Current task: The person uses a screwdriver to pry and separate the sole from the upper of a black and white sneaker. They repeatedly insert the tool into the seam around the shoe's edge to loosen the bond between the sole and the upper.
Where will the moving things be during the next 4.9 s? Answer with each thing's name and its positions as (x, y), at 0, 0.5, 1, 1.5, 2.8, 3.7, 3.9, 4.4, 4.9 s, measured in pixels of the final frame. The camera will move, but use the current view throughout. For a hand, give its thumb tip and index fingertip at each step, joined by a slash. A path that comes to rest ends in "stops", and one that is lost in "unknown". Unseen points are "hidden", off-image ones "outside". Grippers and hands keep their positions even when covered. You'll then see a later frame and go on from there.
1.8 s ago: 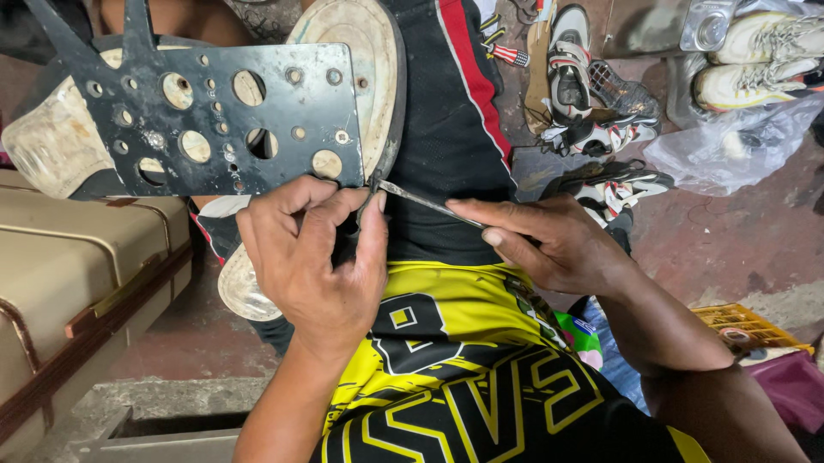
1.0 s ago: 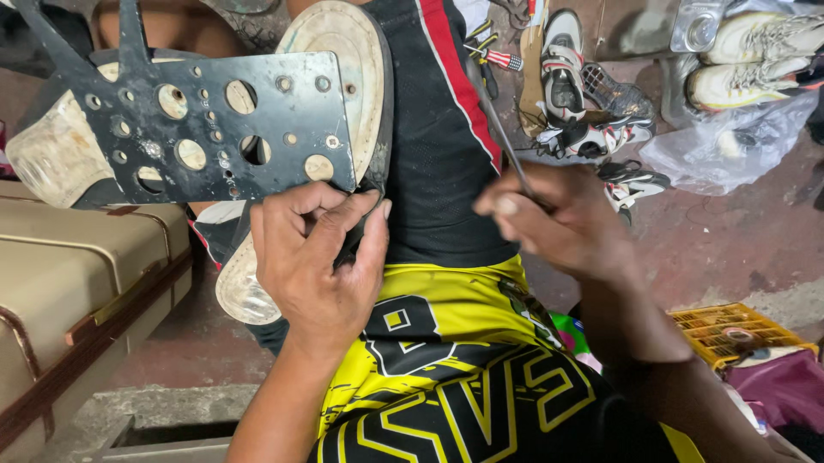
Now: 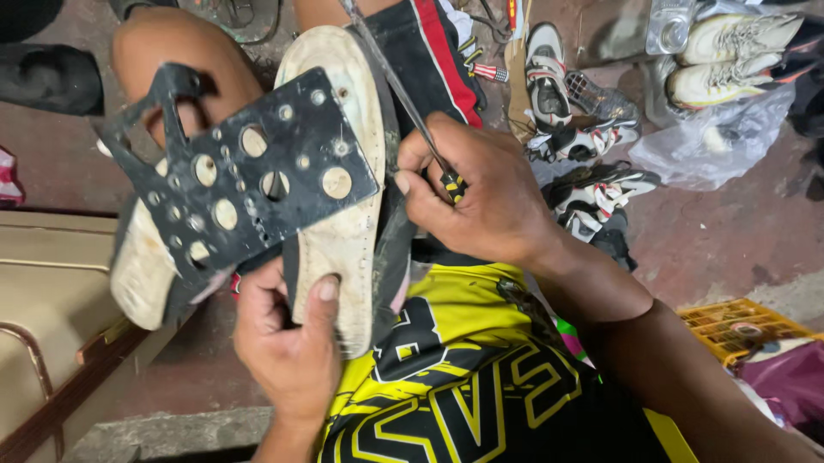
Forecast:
black and white sneakers joined by a perforated metal plate: (303, 186) (321, 197) (340, 211) (339, 214) (278, 225) (268, 213) (267, 213) (270, 217) (252, 217)
flathead screwdriver with black and yellow handle: (415, 118) (407, 117) (421, 114) (406, 119) (370, 105) (371, 107) (370, 106) (364, 108) (354, 113)
left hand: (332, 278)/(306, 265) (290, 239)/(238, 230) (355, 145)/(327, 63) (336, 144)/(317, 83) (288, 165)/(221, 102) (274, 273)/(274, 281) (311, 293)/(281, 275) (319, 287)/(286, 269) (359, 232)/(323, 221)
right hand: (403, 182)/(422, 173) (407, 176)/(425, 167) (406, 198)/(416, 147) (405, 166)/(423, 157) (368, 175)/(343, 169) (344, 174)/(352, 176) (344, 179)/(349, 176) (341, 177)/(343, 171) (332, 185)/(334, 178)

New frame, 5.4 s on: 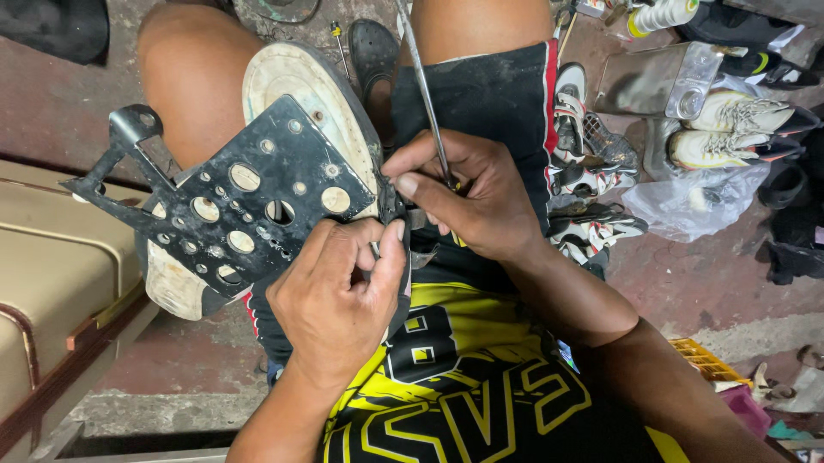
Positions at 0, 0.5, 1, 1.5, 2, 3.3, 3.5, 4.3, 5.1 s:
black and white sneakers joined by a perforated metal plate: (306, 199) (331, 207) (338, 221) (330, 224) (334, 226) (315, 241) (319, 237) (312, 233) (308, 234)
flathead screwdriver with black and yellow handle: (431, 118) (429, 117) (433, 118) (448, 173) (457, 224) (449, 212) (427, 190) (447, 200) (438, 194)
left hand: (393, 227)/(376, 238) (314, 183)/(266, 151) (342, 165)/(368, 110) (327, 168)/(354, 127) (334, 175)/(353, 126) (335, 169)/(354, 113) (334, 165)/(353, 109) (329, 161)/(339, 120) (328, 162)/(334, 117)
right hand: (403, 183)/(393, 177) (383, 197)/(393, 174) (396, 182)/(399, 171) (469, 205)/(432, 185) (484, 246)/(458, 208) (483, 231)/(435, 206) (487, 200)/(427, 182) (499, 224)/(453, 187) (494, 219)/(448, 188)

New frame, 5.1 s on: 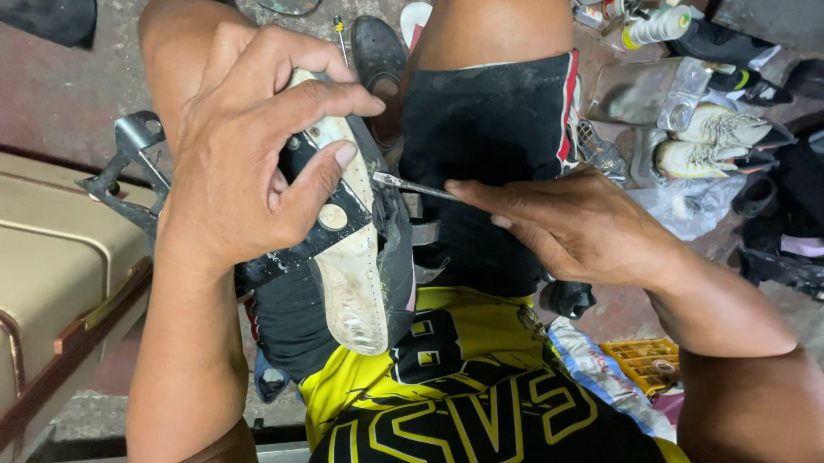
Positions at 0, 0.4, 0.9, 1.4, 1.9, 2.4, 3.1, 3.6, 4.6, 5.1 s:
black and white sneakers joined by a perforated metal plate: (326, 231) (326, 232) (331, 233) (340, 220) (342, 223) (337, 221) (333, 221) (333, 222) (326, 226) (333, 226)
flathead screwdriver with black and yellow handle: (453, 197) (452, 193) (434, 177) (439, 180) (464, 188) (459, 197) (458, 198) (457, 200) (453, 202) (437, 183)
left hand: (349, 159)/(360, 113) (352, 160)/(366, 119) (353, 152)/(373, 117) (354, 138)/(378, 103) (354, 145)/(376, 114) (346, 149)/(373, 117) (340, 145)/(370, 112) (336, 143)/(365, 113) (341, 154)/(361, 115) (342, 145)/(367, 115)
right hand: (507, 225)/(465, 192) (507, 213)/(463, 190) (529, 212)/(450, 173) (486, 208)/(439, 173) (550, 224)/(483, 183) (526, 219)/(470, 192) (523, 219)/(468, 188) (520, 214)/(471, 191) (519, 215)/(464, 190) (539, 213)/(457, 180)

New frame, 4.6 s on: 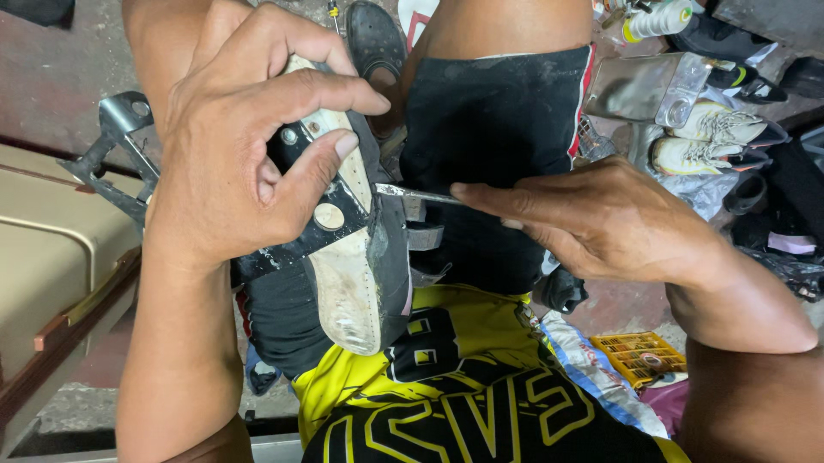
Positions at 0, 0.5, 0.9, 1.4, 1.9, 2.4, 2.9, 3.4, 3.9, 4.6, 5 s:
black and white sneakers joined by a perforated metal plate: (322, 228) (329, 227) (326, 221) (320, 231) (316, 234) (313, 234) (311, 240) (318, 232) (312, 236) (313, 241) (318, 242)
flathead screwdriver with black and yellow handle: (455, 201) (436, 180) (427, 172) (411, 147) (391, 157) (392, 155) (394, 157) (389, 147) (396, 154) (429, 217) (433, 215)
left hand: (337, 151)/(359, 110) (338, 141)/(365, 109) (331, 123)/(360, 98) (327, 135)/(342, 106) (324, 126)/(333, 102) (315, 131)/(327, 108) (316, 126)/(330, 95) (315, 130)/(328, 102) (306, 125)/(327, 100) (318, 133)/(334, 96) (334, 135)/(350, 103)
right hand: (523, 214)/(466, 188) (542, 211)/(457, 177) (517, 205)/(454, 175) (401, 236)/(416, 196) (378, 240)/(391, 197) (372, 242)/(378, 192) (380, 237)/(383, 185) (383, 214)/(395, 192) (411, 240)/(401, 192) (482, 249)/(443, 211) (478, 236)/(427, 199)

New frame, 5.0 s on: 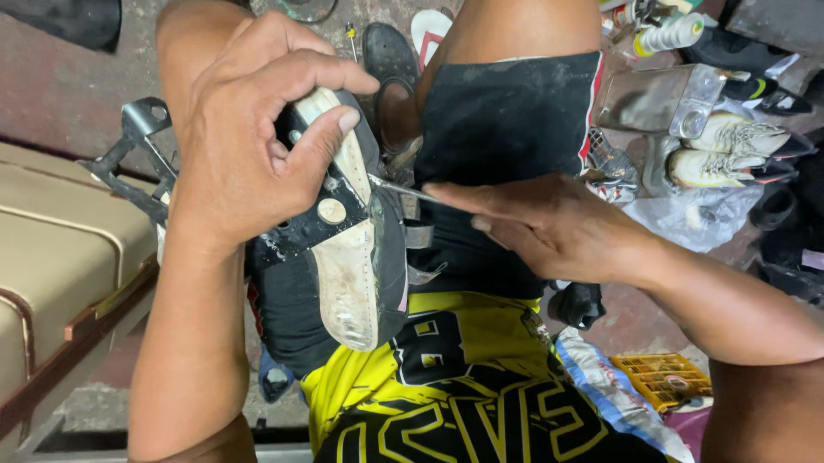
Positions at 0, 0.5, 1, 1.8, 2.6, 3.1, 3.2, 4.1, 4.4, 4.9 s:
black and white sneakers joined by a perforated metal plate: (324, 223) (326, 222) (323, 224) (314, 219) (317, 213) stops
flathead screwdriver with black and yellow handle: (435, 201) (448, 203) (432, 194) (438, 208) (436, 200) (417, 182) (430, 204) (445, 207) (438, 206) (435, 205)
left hand: (339, 122)/(353, 89) (333, 123)/(349, 92) (330, 127)/(346, 97) (324, 116)/(335, 91) (333, 115)/(347, 91) (343, 109)/(345, 85) (343, 107)/(349, 86) (342, 101)/(343, 94) (336, 99)/(340, 90) (327, 101)/(332, 92)
right hand: (480, 222)/(429, 184) (514, 229)/(462, 198) (532, 207)/(446, 185) (506, 232)/(452, 202) (525, 222)/(453, 185) (503, 216)/(427, 185) (502, 218)/(429, 188) (517, 229)/(456, 201) (511, 232)/(448, 196) (500, 232)/(447, 198)

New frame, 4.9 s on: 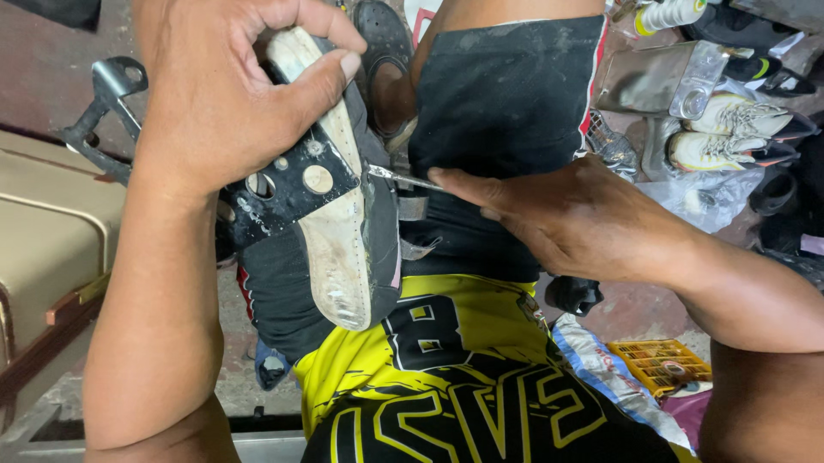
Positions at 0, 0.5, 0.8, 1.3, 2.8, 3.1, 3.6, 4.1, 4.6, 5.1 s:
black and white sneakers joined by a perforated metal plate: (312, 189) (304, 189) (311, 190) (313, 189) (309, 189) (313, 192) (312, 182) (310, 180) (310, 164) (305, 165)
flathead screwdriver with black and yellow handle: (435, 186) (410, 174) (411, 167) (434, 198) (431, 187) (428, 183) (407, 129) (396, 134) (416, 136) (413, 138)
left hand: (324, 71)/(329, 62) (344, 68)/(335, 58) (344, 69)/(338, 60) (327, 67)/(333, 52) (327, 73)/(324, 52) (324, 71)/(286, 36) (318, 61)/(287, 29) (294, 75)/(265, 60) (314, 256)/(294, 238) (347, 230)/(319, 213)
right hand: (501, 216)/(448, 179) (500, 212)/(424, 166) (501, 196)/(427, 167) (506, 227)/(451, 183) (464, 205)/(402, 161) (479, 207)/(436, 163) (378, 218)/(399, 168) (375, 208)/(392, 166) (392, 200)/(407, 171) (385, 203)/(411, 203)

